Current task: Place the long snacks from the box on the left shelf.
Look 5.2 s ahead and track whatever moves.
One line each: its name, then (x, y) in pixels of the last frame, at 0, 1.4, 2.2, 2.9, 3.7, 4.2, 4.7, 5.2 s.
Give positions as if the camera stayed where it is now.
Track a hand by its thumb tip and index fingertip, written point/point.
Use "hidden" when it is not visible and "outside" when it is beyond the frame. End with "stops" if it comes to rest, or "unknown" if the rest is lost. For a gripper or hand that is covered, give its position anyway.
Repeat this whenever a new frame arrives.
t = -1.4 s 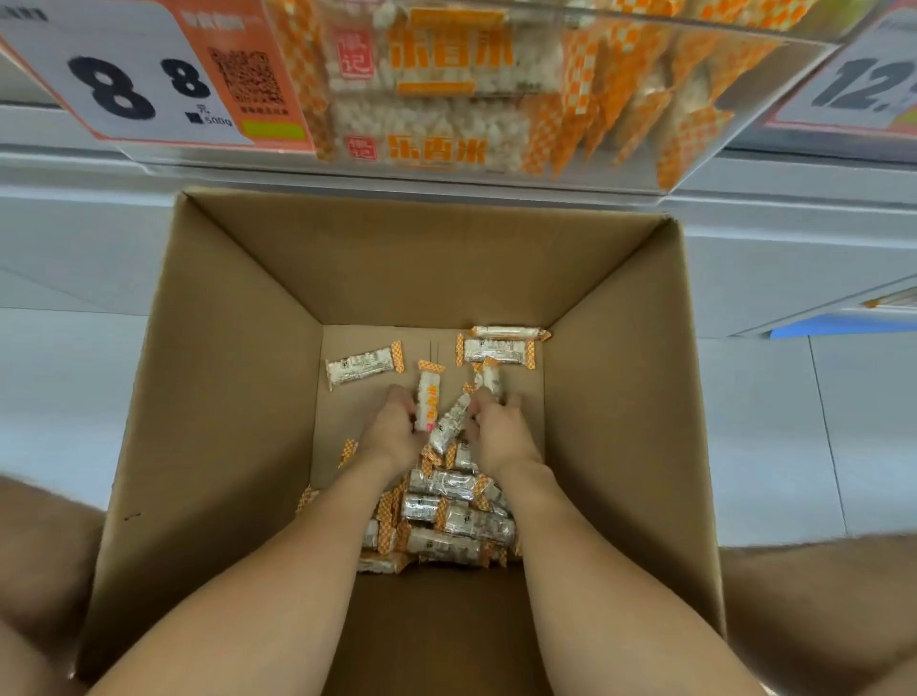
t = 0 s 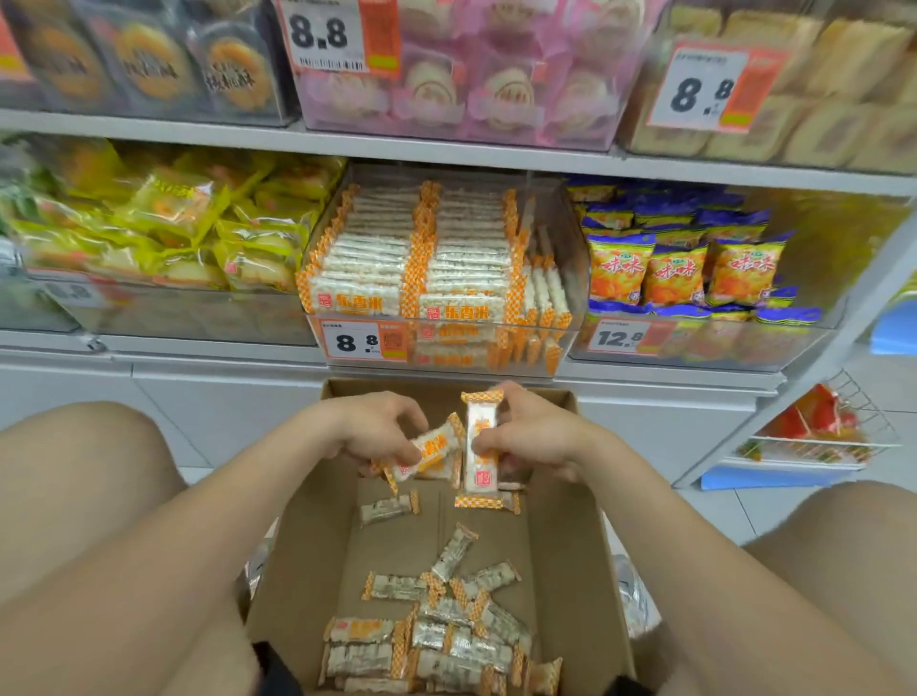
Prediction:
bunch of orange-white rice bars: (461, 448) (528, 325) (562, 231) (542, 217) (544, 213) (548, 208) (548, 208) (539, 205)
left hand: (420, 454)/(429, 435) (514, 313)/(514, 270) (527, 229)/(526, 216) (519, 228)/(528, 226) (520, 232)/(523, 223) (549, 236)/(562, 220) (503, 225)/(496, 216) (490, 282)/(477, 250)
right hand: (477, 447)/(474, 414) (538, 351)/(519, 302) (553, 271)/(585, 254) (533, 261)/(546, 199) (565, 263)/(558, 249) (548, 331)/(536, 314) (555, 270)/(549, 258) (537, 265)/(528, 241)

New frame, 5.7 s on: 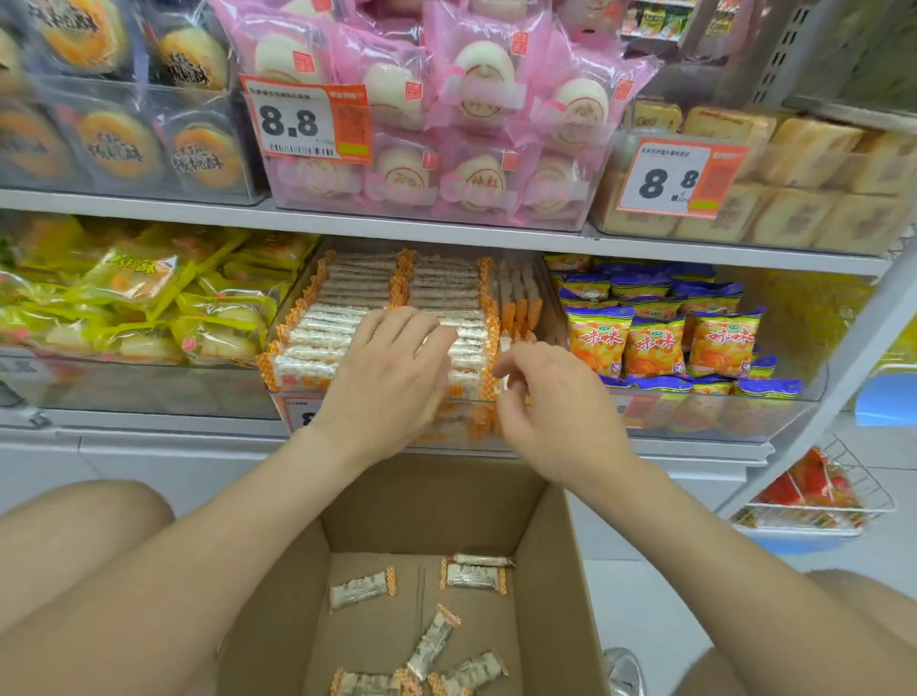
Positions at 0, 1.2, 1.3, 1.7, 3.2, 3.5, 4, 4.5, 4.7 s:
bunch of orange-white rice bars: hidden (401, 688) (398, 685) (411, 658) (480, 385) (482, 392) (563, 333) (511, 331) (510, 331)
left hand: (447, 359)/(442, 343) outside outside (380, 677)/(370, 653) (448, 376)/(475, 394) (458, 407)/(458, 383) (448, 380)/(451, 333) (432, 393)/(426, 348) (436, 390)/(437, 343)
right hand: (512, 386)/(497, 379) outside/(452, 661) outside/(450, 659) (436, 638)/(443, 623) (537, 335)/(544, 316) (528, 375)/(532, 345) (575, 360)/(581, 369) (504, 343)/(524, 376) (502, 352)/(507, 360)

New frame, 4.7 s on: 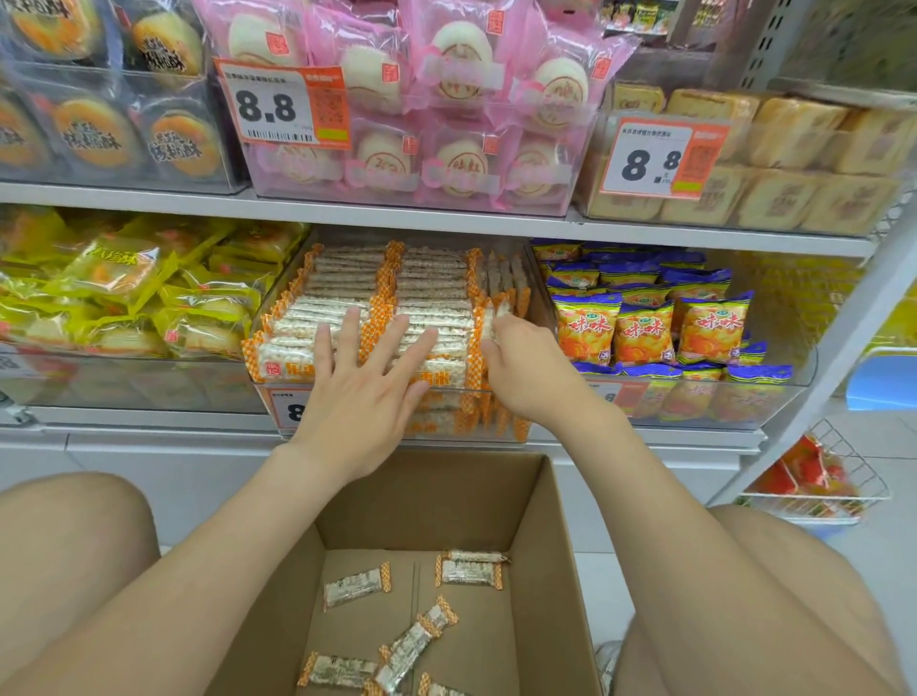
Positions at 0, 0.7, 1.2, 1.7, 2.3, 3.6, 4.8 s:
bunch of orange-white rice bars: (497, 319) (497, 332) (494, 345) hidden hidden hidden hidden
bunch of orange-white rice bars: (410, 647) (410, 647) (410, 647) (410, 647) (404, 635) (460, 467) (519, 309)
left hand: (422, 378)/(424, 332) (411, 378)/(413, 337) (416, 520)/(411, 514) (357, 672)/(362, 660) (369, 663)/(377, 610) (441, 418)/(445, 387) (453, 390)/(458, 326)
right hand: (488, 339)/(494, 348) (498, 376)/(492, 289) (455, 506)/(440, 504) (448, 627)/(441, 629) (424, 654)/(424, 623) (425, 472)/(456, 439) (514, 364)/(533, 332)

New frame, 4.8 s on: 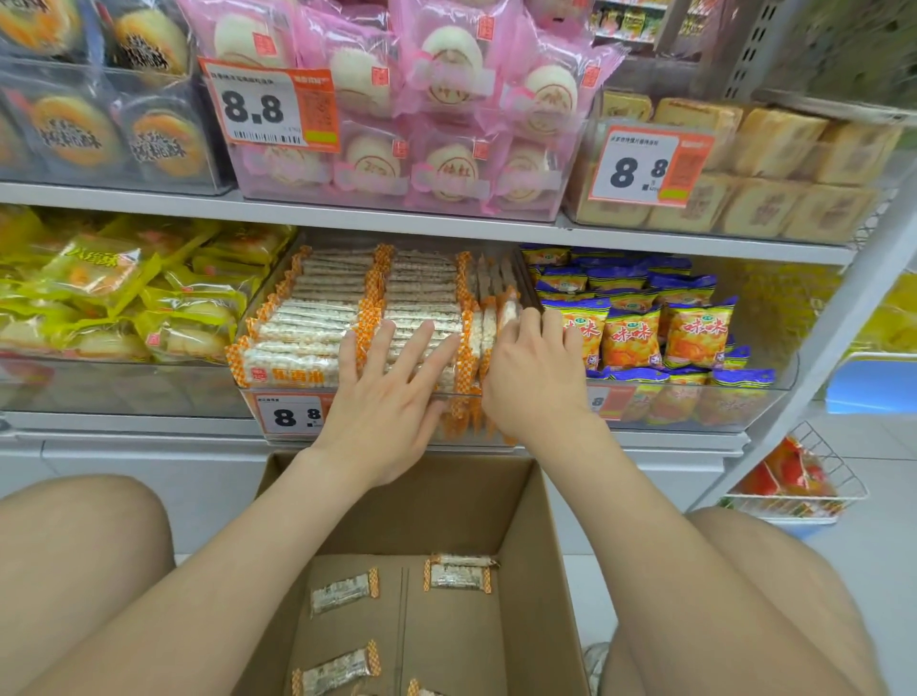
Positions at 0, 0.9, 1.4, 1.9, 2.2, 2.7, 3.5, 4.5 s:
orange-white wrapped rice bar: (344, 591) (344, 591) (344, 591) (344, 591) (344, 591) (355, 586) (365, 642) (381, 529)
pair of orange-white rice bars: (460, 573) (460, 573) (460, 573) (460, 573) (460, 573) (446, 571) (419, 632) (450, 543)
left hand: (442, 395)/(448, 330) (363, 377)/(331, 317) (343, 390)/(334, 324) (330, 375)/(326, 328) (369, 555)/(370, 562) (353, 610)/(357, 589) (325, 659)/(348, 619) (341, 538)/(373, 505)
right hand: (503, 368)/(522, 336) (432, 365)/(456, 317) (377, 374)/(402, 326) (389, 406)/(380, 398) (452, 568)/(458, 581) (462, 584)/(459, 568) (395, 636)/(424, 611) (425, 495)/(399, 503)

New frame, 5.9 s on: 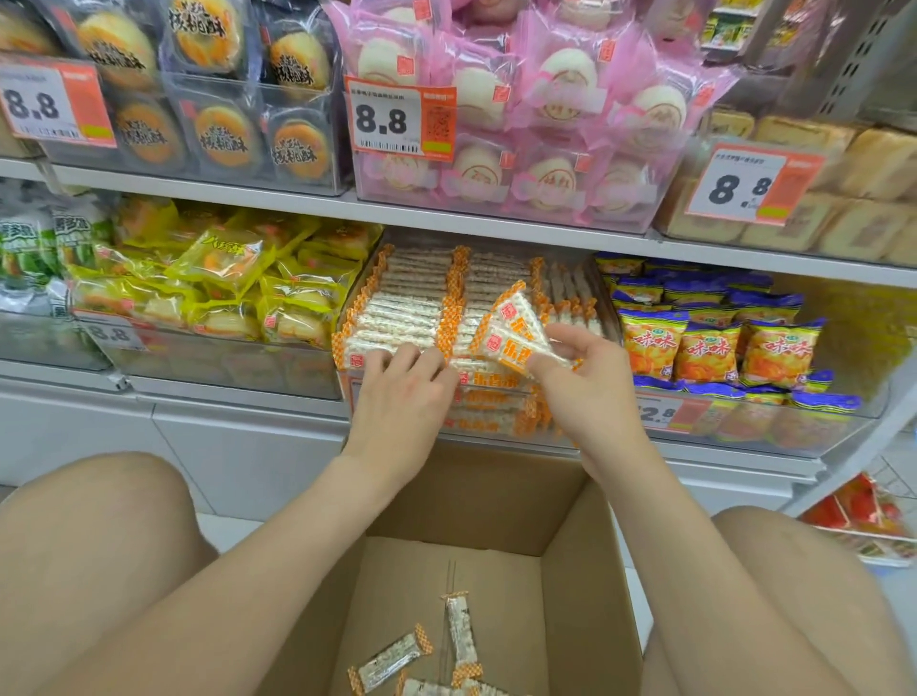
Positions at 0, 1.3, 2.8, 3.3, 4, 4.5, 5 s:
orange-white wrapped rice bar: (513, 349) (435, 283) (404, 253) (420, 255) stops
pair of orange-white rice bars: (517, 324) (441, 275) (406, 248) (421, 250) stops
left hand: (434, 392)/(441, 385) (407, 317)/(390, 273) (425, 345)/(399, 321) (458, 353)/(448, 329) (433, 334)/(415, 315) (441, 337)/(424, 324) (424, 331)/(409, 329)
right hand: (538, 347)/(553, 318) (478, 310)/(480, 270) (429, 275)/(440, 236) (568, 336)/(552, 332) (451, 271)/(468, 268) (444, 261)/(442, 233) (453, 287)/(456, 283)

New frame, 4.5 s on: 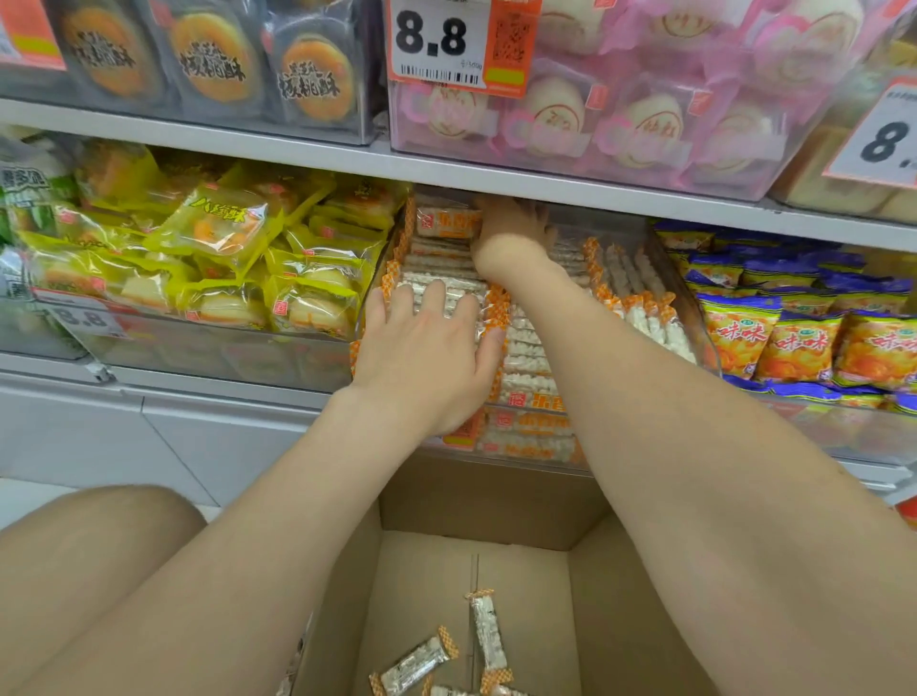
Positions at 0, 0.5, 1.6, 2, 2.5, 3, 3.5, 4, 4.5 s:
bunch of orange-white rice bars: hidden hidden outside outside (508, 631) (523, 548) (500, 484) (479, 252) (438, 235)
left hand: (496, 329)/(466, 309) (479, 323)/(453, 318) outside outside (461, 672)/(456, 636) (497, 601)/(491, 516) (493, 494)/(497, 440) (443, 353)/(428, 302) (449, 357)/(444, 314)
right hand: (482, 231)/(478, 197) (507, 266)/(505, 260) outside outside (506, 605)/(514, 629) (533, 516)/(535, 521) (524, 475)/(511, 463) (511, 269)/(514, 243) (475, 260)/(463, 213)

